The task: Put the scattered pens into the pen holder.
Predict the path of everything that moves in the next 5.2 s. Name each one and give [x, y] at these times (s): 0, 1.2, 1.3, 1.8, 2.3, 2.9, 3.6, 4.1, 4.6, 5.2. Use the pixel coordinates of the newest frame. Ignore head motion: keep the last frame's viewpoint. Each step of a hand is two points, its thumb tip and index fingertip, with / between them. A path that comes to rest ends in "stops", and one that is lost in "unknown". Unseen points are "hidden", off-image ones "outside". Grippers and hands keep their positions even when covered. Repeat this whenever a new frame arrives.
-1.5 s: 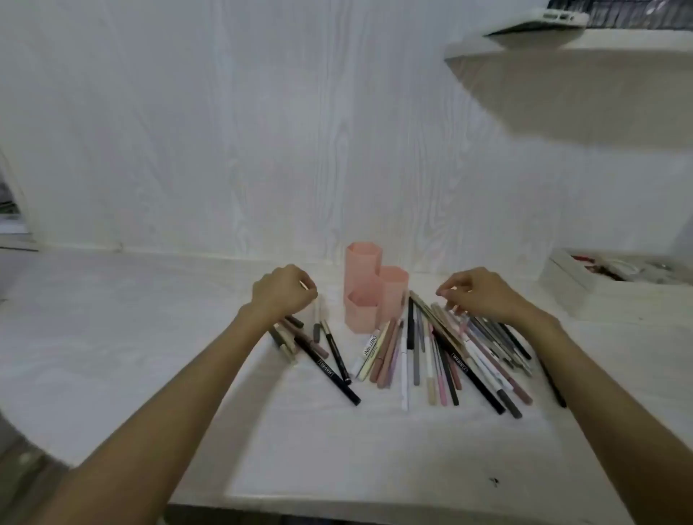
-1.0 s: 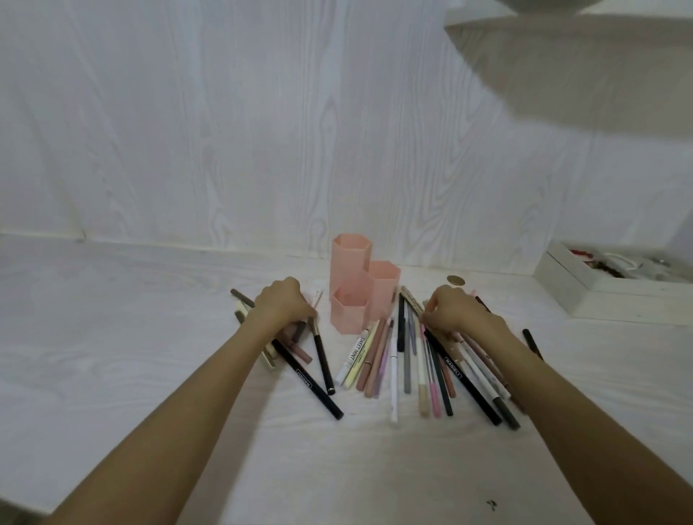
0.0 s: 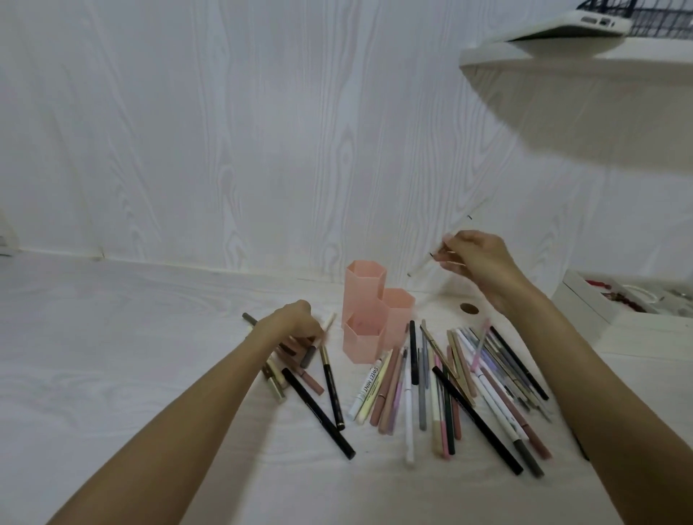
beige metallic pen: [446, 240] [385, 266] [385, 266] hidden hidden hidden hidden hidden hidden hidden
white pen with grey cap: [318, 342] [330, 223] [351, 226] [374, 260] stops
slim gold pen: [442, 357] [442, 357] [442, 357] [442, 357] [443, 355] [437, 370] [438, 359] [450, 239] [384, 239] [382, 263]
brown pen with silver tip: [271, 379] [271, 379] [271, 379] [271, 379] [271, 379] [196, 414] [294, 362] [295, 356] [287, 325] [313, 231]
cream pen: [277, 373] [277, 373] [277, 373] [277, 373] [277, 373] [208, 406] [302, 360] [299, 348] stops
left hand: [319, 336]/[307, 330] [334, 220]/[331, 221] [356, 221]/[350, 222] [371, 268]/[352, 263] [305, 255]/[297, 270] [228, 359]/[206, 368] [305, 340]/[286, 341] [311, 339]/[286, 339] [293, 302]/[294, 304] [313, 212]/[313, 207]
right hand: [445, 239]/[440, 244] [397, 247]/[397, 245] [413, 255]/[410, 257] [439, 328]/[437, 330] [444, 356]/[448, 360] [443, 358]/[452, 358] [431, 351]/[454, 359] [454, 229]/[447, 233] [384, 244]/[391, 193] [397, 236]/[393, 218]

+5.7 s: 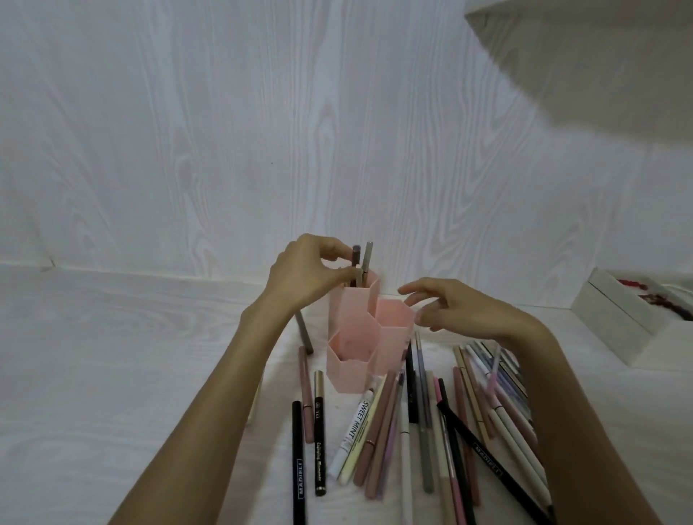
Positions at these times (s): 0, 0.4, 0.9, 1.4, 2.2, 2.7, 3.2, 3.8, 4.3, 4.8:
cream pen: [254, 403] [254, 403] [252, 376] [293, 216] [341, 275] [333, 274] stops
lavender brush pen: [421, 368] [421, 368] [422, 380] [427, 345] [436, 236] [366, 257] [368, 270] [366, 267] hidden hidden
dark grey pen: [303, 330] [303, 330] [303, 330] [303, 330] [303, 330] [297, 328] [298, 324] [287, 277] [338, 241] [351, 274]
left hand: [366, 268]/[360, 259] [316, 256]/[314, 270] [278, 335]/[268, 344] [264, 178]/[267, 180] [347, 257]/[348, 257] [300, 306]/[286, 312] [295, 327]/[281, 332] [295, 283]/[294, 293] [357, 251]/[352, 252] [361, 238]/[358, 252]
right hand: [413, 319]/[395, 292] [405, 337]/[392, 293] [409, 356]/[435, 361] [416, 328]/[424, 344] [453, 211]/[490, 167] [365, 246]/[361, 218] [376, 249]/[369, 246] [416, 247]/[410, 235] [421, 332]/[418, 326] [404, 354]/[405, 327]

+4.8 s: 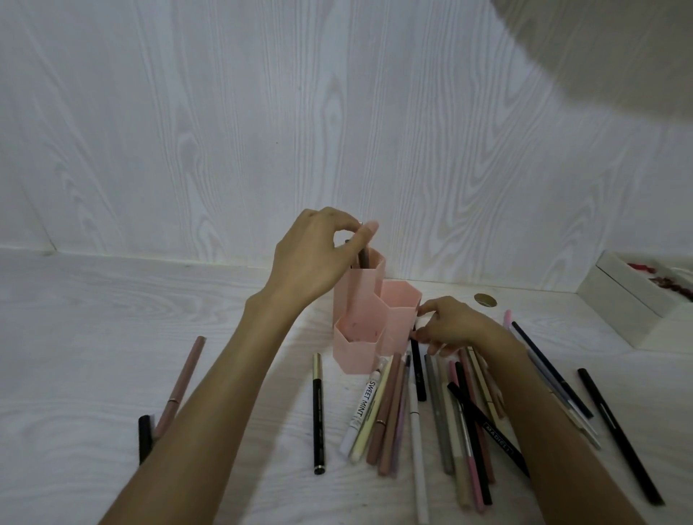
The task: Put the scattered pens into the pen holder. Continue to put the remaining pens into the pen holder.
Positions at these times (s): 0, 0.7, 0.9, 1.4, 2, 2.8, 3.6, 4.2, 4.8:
short black pen: [418, 366] [420, 356] [423, 362] [428, 363] [461, 266] [375, 258] [381, 255] stops
thick black pen with white lettering: [145, 438] outside outside [182, 401] [264, 368] [270, 361] [329, 174] [353, 253] [349, 255]
black pen with gold cap: [318, 412] [318, 412] [318, 412] [318, 412] [318, 412] [318, 412] [318, 422] [324, 406] [434, 227]
dusty pink pen: [180, 388] [180, 388] [180, 388] [180, 388] [180, 388] [180, 388] [180, 388] [180, 388] [232, 366]
left hand: [372, 219]/[367, 234] [177, 430]/[122, 445] [147, 456]/[111, 461] [213, 362]/[184, 362] [285, 339]/[269, 348] [282, 315]/[275, 337] [310, 141]/[313, 143] [368, 230]/[344, 245] [284, 326]/[259, 315]
right hand: [412, 337]/[412, 310] [411, 337]/[415, 314] [414, 344]/[421, 317] [420, 336]/[436, 339] [473, 245]/[488, 229] [383, 244]/[374, 236] [318, 355]/[320, 364] [321, 392]/[318, 371] [437, 215]/[453, 173]

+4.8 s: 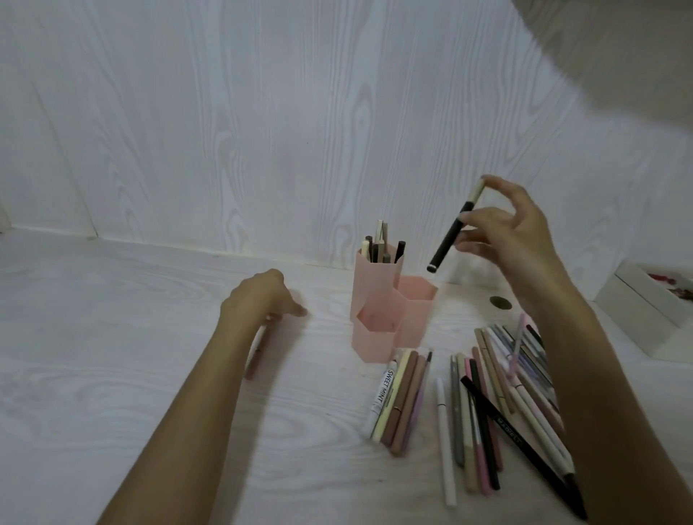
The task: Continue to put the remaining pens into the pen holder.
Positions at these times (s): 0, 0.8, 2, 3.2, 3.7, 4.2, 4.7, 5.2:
black pen with gold cap: [456, 225] [393, 249] hidden hidden hidden hidden hidden hidden
dusty pink pen: [261, 346] [277, 322] [376, 211] [389, 248] [389, 248] hidden hidden hidden
tan pen: [492, 371] [492, 371] [492, 371] [489, 360] [482, 197] [424, 229] [412, 237] hidden
white Sweet Mint pen: [382, 396] [382, 396] [382, 396] [382, 396] [382, 396] [382, 396] [385, 394] [367, 396]
long gold pen: [500, 371] [500, 371] [500, 371] [500, 371] [500, 371] [500, 371] [500, 371] [486, 364]
left hand: [307, 315]/[283, 304] [288, 308]/[268, 303] [371, 195]/[367, 192] [381, 254]/[377, 227] [373, 297]/[364, 308] [401, 359]/[377, 366] [400, 369]/[375, 375] [389, 367]/[370, 381]
right hand: [459, 215]/[476, 176] [401, 244]/[389, 237] [480, 277]/[466, 274] [464, 335]/[490, 317] [518, 173]/[510, 162] [430, 219]/[437, 210] [419, 228]/[409, 227] [469, 348]/[476, 338]

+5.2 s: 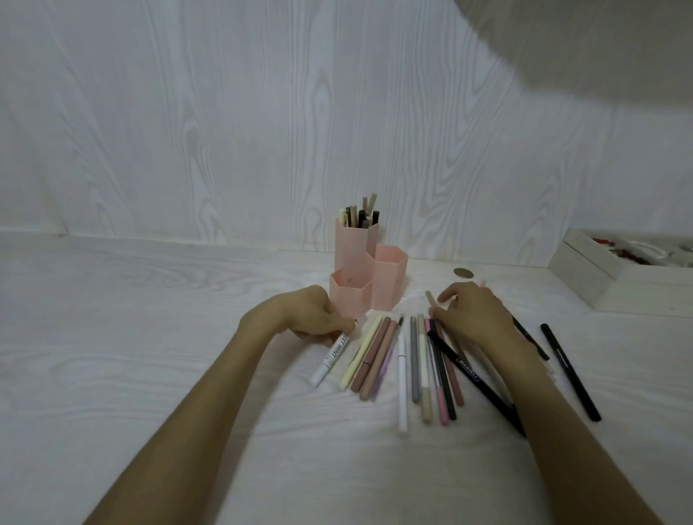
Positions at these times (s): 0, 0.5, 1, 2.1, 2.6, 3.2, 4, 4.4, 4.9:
white Sweet Mint pen: [335, 354] [313, 176] [341, 199] [342, 218] hidden hidden hidden hidden hidden
long gold pen: [441, 316] [437, 307] [443, 317] [426, 168] [371, 194] [368, 216] hidden hidden hidden
long black pen with white lettering: [476, 382] [476, 382] [476, 382] [476, 382] [476, 382] [476, 382] [454, 309] [412, 175] [374, 195]
pale yellow pen: [362, 353] [362, 353] [362, 353] [362, 353] [362, 353] [362, 353] [360, 354] [342, 353] [336, 350]
left hand: [356, 330]/[339, 344] [303, 152]/[308, 161] [345, 193]/[333, 163] [332, 220]/[338, 197] [329, 229]/[343, 201] [327, 236]/[328, 239] [371, 335]/[355, 345] [357, 339]/[342, 339] [351, 337]/[334, 330]
right hand: [431, 310]/[438, 303] [439, 314]/[441, 308] [440, 312]/[443, 310] [449, 132]/[481, 107] [369, 170]/[377, 158] [404, 234]/[408, 234] [443, 278]/[446, 284] [430, 160]/[428, 154] [374, 189]/[381, 159]

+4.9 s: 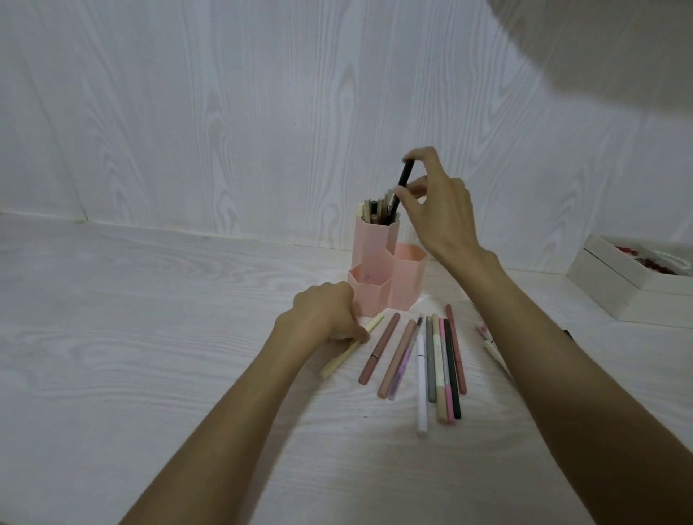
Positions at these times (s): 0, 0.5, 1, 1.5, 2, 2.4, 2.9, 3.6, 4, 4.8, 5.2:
long black pen with white lettering: [401, 189] [383, 213] hidden hidden hidden hidden hidden hidden hidden hidden hidden
pale yellow pen: [353, 346] [353, 341] [344, 217] [365, 251] [360, 255] [357, 248] stops
slim rose pencil: [457, 349] [457, 349] [458, 355] [459, 354] [459, 373] [463, 293] [407, 196] [380, 241] stops
dusty pink pen with silver ring: [379, 349] [379, 349] [379, 349] [379, 349] [379, 349] [379, 349] [384, 351] [374, 345] [356, 282] [378, 251] [383, 250]
dark green pencil: [453, 369] [453, 369] [453, 369] [453, 369] [453, 369] [453, 369] [453, 369] [453, 369] [453, 369] [442, 375] [451, 387]
left hand: [368, 334]/[351, 326] [369, 339]/[355, 330] [342, 204]/[337, 205] [365, 249]/[359, 248] [361, 260]/[351, 253] [355, 256]/[348, 272] [399, 348]/[377, 347] [382, 345]/[359, 343] [357, 274]/[358, 286] [369, 256]/[366, 255] [378, 253]/[363, 255]
right hand: [399, 185]/[407, 155] [396, 211]/[394, 192] [449, 314]/[454, 319] [443, 322]/[450, 325] [447, 329]/[452, 321] [473, 255]/[479, 244] [418, 159]/[440, 143] [379, 208]/[375, 192] [399, 196]/[393, 195] [429, 328]/[433, 309] [431, 333]/[436, 332]

